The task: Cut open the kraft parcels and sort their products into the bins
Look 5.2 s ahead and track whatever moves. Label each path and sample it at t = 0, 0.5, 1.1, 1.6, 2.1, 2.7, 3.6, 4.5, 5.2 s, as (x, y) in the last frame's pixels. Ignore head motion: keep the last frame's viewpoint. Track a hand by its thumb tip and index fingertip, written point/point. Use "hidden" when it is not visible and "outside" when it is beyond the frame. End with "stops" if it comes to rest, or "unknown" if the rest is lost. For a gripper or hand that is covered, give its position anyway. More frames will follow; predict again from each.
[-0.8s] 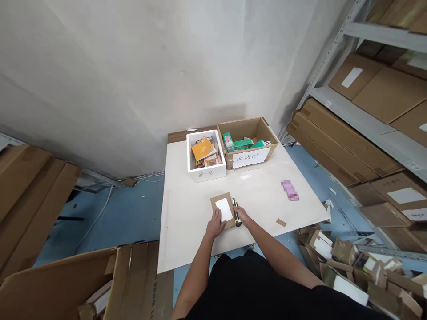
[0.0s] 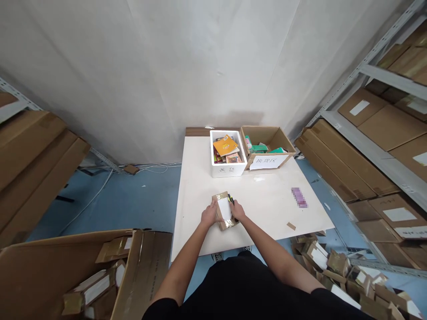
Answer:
kraft parcel with white label: (225, 210) (227, 214) (230, 209) (232, 206) (233, 206) (233, 206) (239, 205) (236, 209) (240, 208)
black and yellow utility knife: (232, 203) (223, 197) (250, 222) (249, 194) (255, 213) (260, 219) (256, 207) (259, 216) (273, 205)
left hand: (223, 221)/(219, 199) (229, 218)/(221, 201) (230, 217)/(220, 200) (237, 221)/(226, 211) (232, 213)/(232, 202) (232, 208)/(230, 200) (237, 214)/(241, 202) (239, 217)/(238, 207) (236, 210)/(231, 200)
right hand: (229, 202)/(230, 205) (222, 202)/(224, 199) (249, 225)/(251, 225) (242, 202)/(249, 196) (252, 206)/(254, 215) (258, 212)/(257, 220) (247, 213)/(255, 211) (255, 213)/(261, 224) (274, 207)/(276, 205)

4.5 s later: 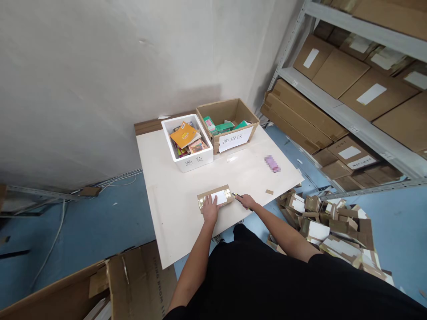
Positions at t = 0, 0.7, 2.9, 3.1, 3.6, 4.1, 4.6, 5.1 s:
kraft parcel with white label: (216, 198) (219, 196) (230, 191) (229, 192) (231, 191) (218, 195) (214, 196) (212, 197)
black and yellow utility knife: (239, 197) (251, 182) stops
clear bubble wrap: hidden hidden (239, 190) (239, 190) (239, 190) (220, 196) (214, 201) (214, 205)
left hand: (220, 205)/(217, 196) (216, 199)/(209, 191) (230, 200)/(231, 197) (233, 201)/(235, 202) (239, 208)/(238, 208) (224, 212)/(225, 214) (217, 217)/(217, 219) (215, 217)/(215, 218)
right hand: (234, 196)/(242, 204) (252, 183)/(254, 180) unknown

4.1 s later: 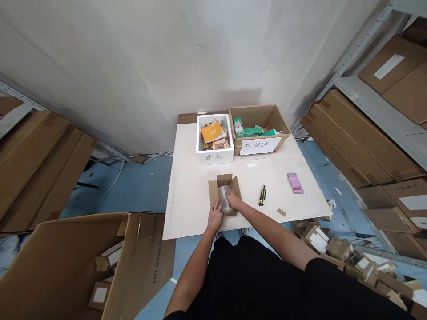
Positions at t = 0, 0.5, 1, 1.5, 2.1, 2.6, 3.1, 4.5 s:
kraft parcel with white label: (225, 195) (221, 195) (219, 194) (203, 190) (189, 189) stops
clear bubble wrap: (225, 196) (219, 199) (216, 203) (220, 192) (223, 189) (226, 190) (210, 196) (223, 207)
left hand: (225, 213)/(225, 215) (217, 215)/(216, 217) (215, 214)/(215, 215) (196, 208)/(196, 208) (191, 206)/(195, 198) (222, 205)/(223, 197) (210, 209)/(207, 202) (230, 196)/(229, 190)
right hand: (227, 204)/(223, 194) (219, 208)/(218, 193) (219, 199)/(216, 194) (226, 187)/(225, 183) (228, 207)/(228, 196) (236, 211)/(234, 198) (226, 208)/(225, 196) (238, 196)/(238, 188)

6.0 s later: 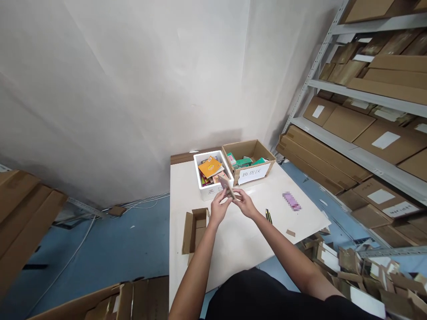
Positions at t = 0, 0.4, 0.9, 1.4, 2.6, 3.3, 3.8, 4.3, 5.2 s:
kraft parcel with white label: (196, 231) (196, 231) (196, 231) (196, 231) (208, 231) (270, 201) (384, 236) outside hidden
clear bubble wrap: (234, 242) (234, 242) (234, 242) (237, 231) hidden (270, 208) (383, 243) outside hidden
pale yellow product pack: (227, 188) (226, 187) (209, 172) stops
left hand: (229, 198)/(225, 189) (221, 193)/(217, 184) (211, 183)/(207, 177) (234, 254)/(226, 242) (209, 257)/(210, 254) (265, 223)/(265, 222) (368, 251)/(365, 249) outside (294, 243)/(294, 228)
right hand: (233, 201)/(231, 193) (235, 190)/(235, 183) (233, 174)/(232, 170) (255, 236)/(250, 226) unknown

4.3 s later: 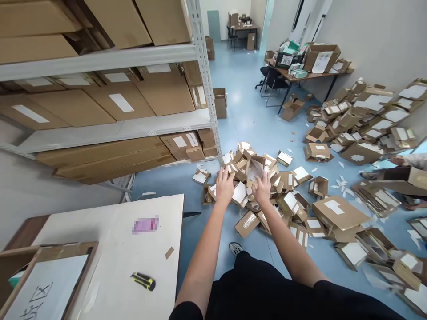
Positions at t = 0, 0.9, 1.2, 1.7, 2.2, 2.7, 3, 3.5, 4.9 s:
left hand: (230, 183)/(235, 174) outside outside unknown
right hand: (253, 185)/(253, 176) (138, 315)/(114, 318) outside unknown

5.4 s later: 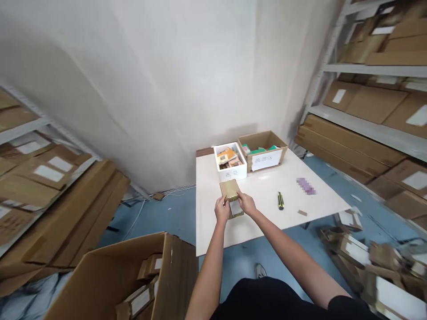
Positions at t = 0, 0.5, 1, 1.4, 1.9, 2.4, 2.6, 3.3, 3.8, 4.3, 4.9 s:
black and yellow utility knife: (280, 201) (280, 201) (280, 201) (280, 201) (280, 201) (280, 198) (280, 202) (251, 192) (253, 196) (266, 209) (267, 198)
kraft parcel with shiny tape: (232, 197) (244, 204) (242, 201) (241, 196) (242, 191) (245, 191) (252, 197) (254, 199) stops
left hand: (227, 203)/(227, 196) (242, 212)/(239, 208) (236, 206)/(236, 200) (236, 205)/(231, 195) (238, 201)/(235, 193) (246, 199)/(240, 185) (253, 205)/(244, 191) (257, 209)/(247, 194) (259, 209)/(248, 195) stops
right hand: (240, 201)/(236, 193) (254, 217)/(248, 206) (246, 200)/(246, 189) (246, 197)/(248, 188) (252, 209)/(250, 197) (278, 202)/(279, 194) (282, 204)/(284, 200) (258, 193)/(255, 187) (257, 199)/(253, 194) (270, 210)/(264, 205) (265, 198)/(271, 192)

